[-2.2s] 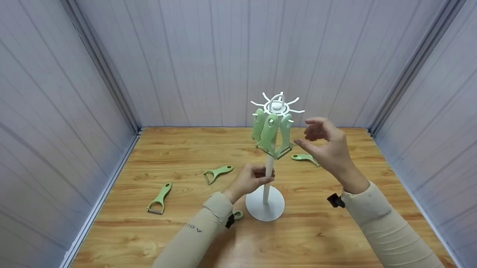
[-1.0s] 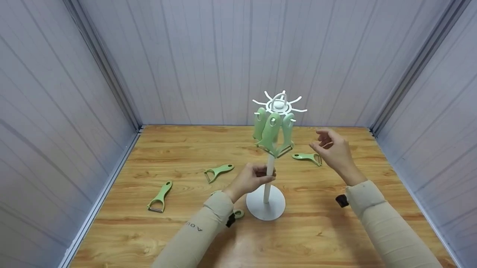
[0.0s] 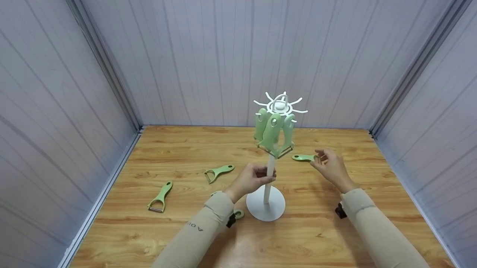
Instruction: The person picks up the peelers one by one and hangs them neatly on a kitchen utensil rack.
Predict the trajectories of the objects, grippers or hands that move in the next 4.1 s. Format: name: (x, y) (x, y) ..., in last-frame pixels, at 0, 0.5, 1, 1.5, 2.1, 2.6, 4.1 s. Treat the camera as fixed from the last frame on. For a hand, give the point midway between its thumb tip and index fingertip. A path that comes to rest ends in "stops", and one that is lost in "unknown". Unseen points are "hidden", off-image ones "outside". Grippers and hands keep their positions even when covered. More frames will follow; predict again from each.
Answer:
green vegetable peeler: (306, 158) (306, 158) (306, 158) (306, 158) (306, 158) (303, 163) (303, 172)
right hand: (310, 155) (309, 159) (309, 156) (308, 154) (306, 157) (305, 161) (301, 172)

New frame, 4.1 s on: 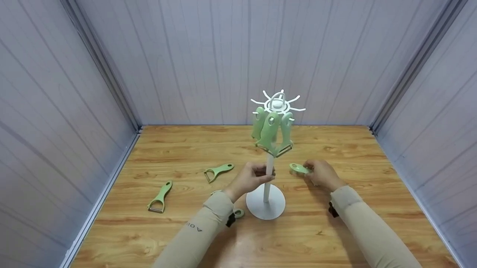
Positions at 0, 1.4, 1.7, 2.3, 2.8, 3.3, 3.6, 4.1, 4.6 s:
green vegetable peeler: (303, 170) (300, 160) (300, 156) (300, 152) (299, 146) (301, 140) (304, 137) (310, 127) (307, 120)
right hand: (301, 170) (298, 160) (297, 156) (295, 151) (296, 146) (299, 141) (302, 138) (308, 130) (303, 123)

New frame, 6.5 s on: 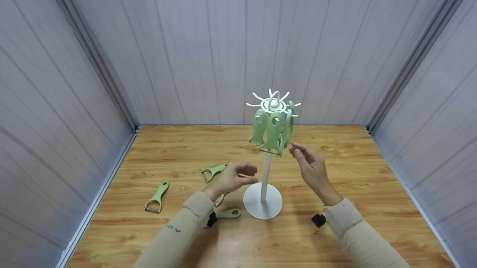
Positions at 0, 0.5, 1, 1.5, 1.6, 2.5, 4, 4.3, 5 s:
pale green vegetable peeler: (225, 214) (225, 214) (225, 214) (225, 214) (224, 215) (225, 215) (225, 177) (224, 167) (224, 151)
left hand: (255, 173) (231, 179) (221, 199) (219, 210) (219, 212) (219, 217) (220, 182) (220, 172) (221, 156)
right hand: (291, 146) (277, 163) (261, 170) (255, 173) stops

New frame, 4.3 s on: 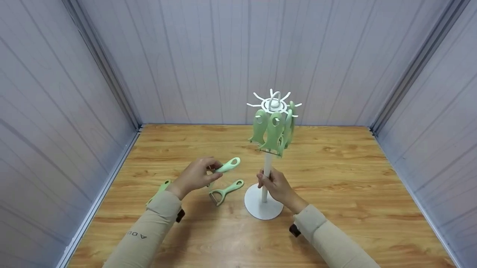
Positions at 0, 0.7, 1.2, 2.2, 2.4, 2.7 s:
pale green vegetable peeler: (225, 167) (225, 151) (226, 133) (235, 117) (239, 117) (244, 117)
left hand: (221, 172) (222, 155) (223, 138) (232, 122) (236, 123) (241, 123)

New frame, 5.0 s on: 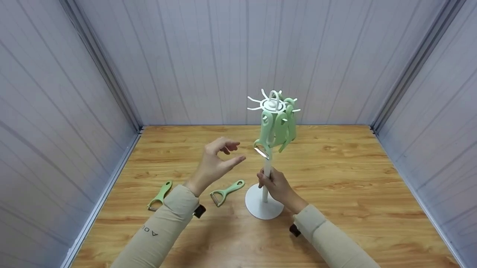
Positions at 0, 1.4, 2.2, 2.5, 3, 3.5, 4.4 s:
pale green vegetable peeler: (229, 189) (229, 189) (229, 189) (231, 188) (231, 188) (231, 187) (231, 175)
left hand: (241, 150) (232, 174) (231, 185) (230, 185) (228, 189) (227, 190) (229, 175)

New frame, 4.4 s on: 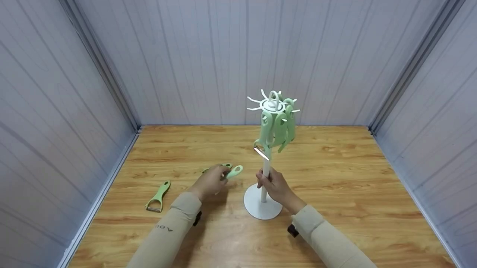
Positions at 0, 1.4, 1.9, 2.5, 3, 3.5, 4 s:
pale green vegetable peeler: (230, 175) (229, 155) (229, 152) (229, 140) (230, 131) (234, 122) (243, 121)
left hand: (228, 175) (228, 156) (229, 153) (228, 142) (229, 133) (232, 123) (242, 124)

